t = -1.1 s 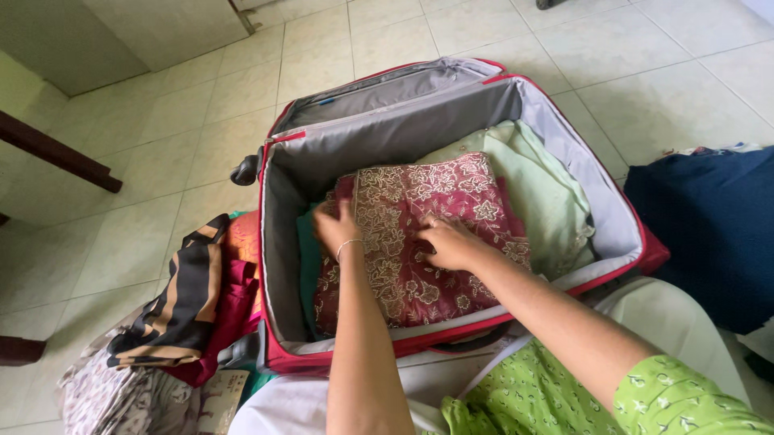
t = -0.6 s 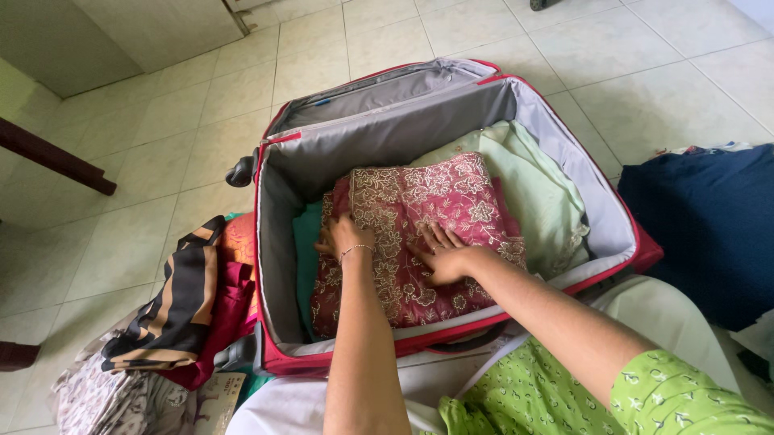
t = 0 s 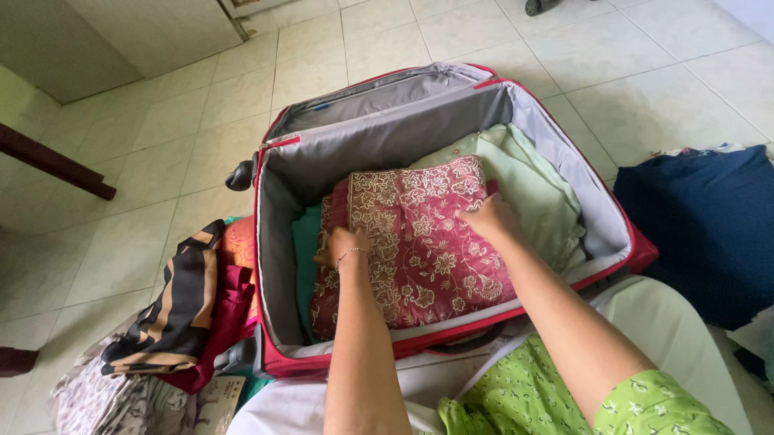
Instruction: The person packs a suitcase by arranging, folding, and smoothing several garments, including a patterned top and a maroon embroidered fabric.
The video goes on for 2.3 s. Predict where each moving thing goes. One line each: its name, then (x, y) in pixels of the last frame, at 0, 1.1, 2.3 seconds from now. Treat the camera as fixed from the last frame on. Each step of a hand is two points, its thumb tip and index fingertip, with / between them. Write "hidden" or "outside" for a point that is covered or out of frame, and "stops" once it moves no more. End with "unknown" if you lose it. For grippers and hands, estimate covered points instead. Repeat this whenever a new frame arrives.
left hand: (360, 227)/(346, 237) (388, 227)/(389, 214) (375, 216)/(367, 203)
right hand: (458, 214)/(492, 207) (453, 197)/(467, 175) (455, 208)/(466, 214)

